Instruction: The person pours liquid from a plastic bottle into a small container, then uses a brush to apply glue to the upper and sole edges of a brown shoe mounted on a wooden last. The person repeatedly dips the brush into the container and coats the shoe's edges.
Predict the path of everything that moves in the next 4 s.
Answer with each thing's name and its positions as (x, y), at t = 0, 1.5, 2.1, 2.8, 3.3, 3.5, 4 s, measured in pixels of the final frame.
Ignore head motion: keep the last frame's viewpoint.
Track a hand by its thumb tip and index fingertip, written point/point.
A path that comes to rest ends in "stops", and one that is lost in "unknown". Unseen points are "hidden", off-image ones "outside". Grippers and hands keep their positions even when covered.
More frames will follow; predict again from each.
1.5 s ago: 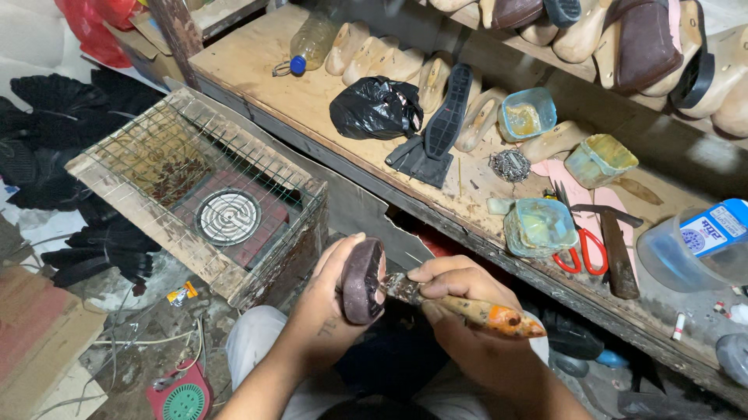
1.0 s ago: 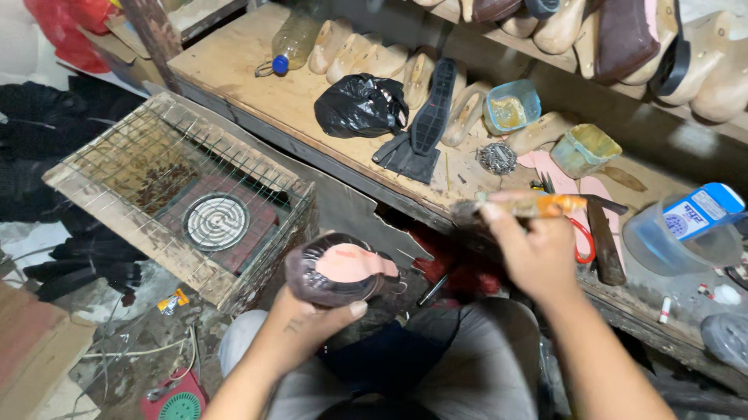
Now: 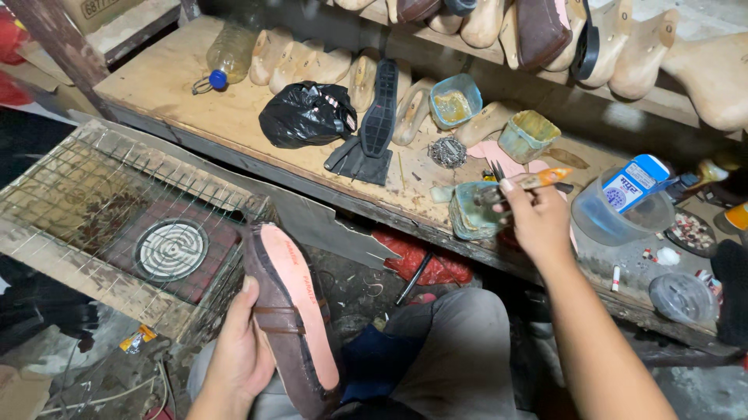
brown shoe on a wooden last: (290, 317) (312, 322) (317, 328) (319, 329) (313, 328) stops
glue brush with orange-tipped handle: (526, 184) (427, 252) (416, 270) (411, 269) (415, 258) (412, 263) (401, 275)
left hand: (250, 283)/(284, 274) (309, 331)/(310, 262) (315, 330)/(314, 272) (316, 336)/(314, 272) (313, 336)/(307, 273) stops
right hand: (506, 188)/(508, 189) (390, 264)/(396, 238) (371, 273)/(375, 254) (370, 274)/(375, 250) (369, 267)/(372, 245) (367, 270)/(370, 249) (356, 279)/(357, 255)

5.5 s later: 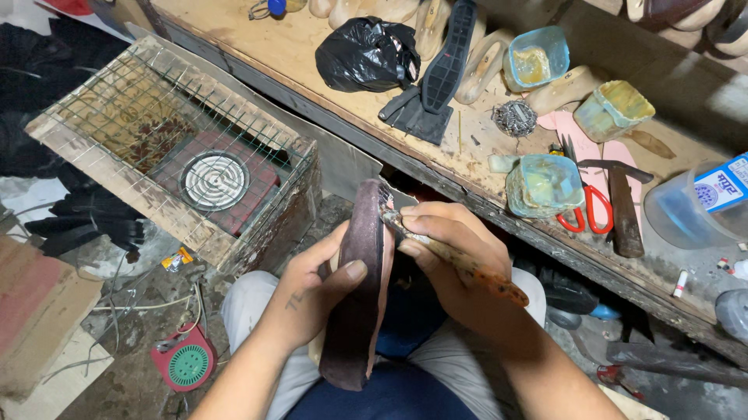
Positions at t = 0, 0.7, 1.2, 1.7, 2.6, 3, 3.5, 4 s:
brown shoe on a wooden last: (358, 286) (359, 276) (357, 276) (361, 272) stops
glue brush with orange-tipped handle: (456, 258) (470, 240) (466, 253) (481, 259) (476, 252) (474, 256) (473, 255) (467, 258)
left hand: (365, 267)/(372, 218) (362, 262)/(369, 204) (363, 263)/(366, 200) (363, 266)/(365, 203) (366, 277)/(359, 207) (364, 272)/(365, 208) stops
right hand: (407, 250)/(411, 225) (428, 227)/(426, 196) (423, 239)/(417, 209) (435, 244)/(429, 219) (432, 236)/(430, 207) (429, 243)/(424, 214) (431, 239)/(426, 212) (427, 248)/(419, 220)

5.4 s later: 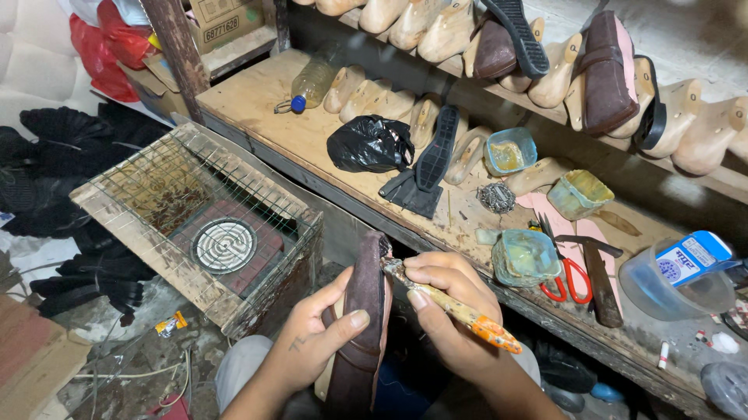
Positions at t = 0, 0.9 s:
glue brush with orange-tipped handle: (451, 307) (459, 294)
left hand: (363, 317)/(374, 269) (339, 308)/(374, 297)

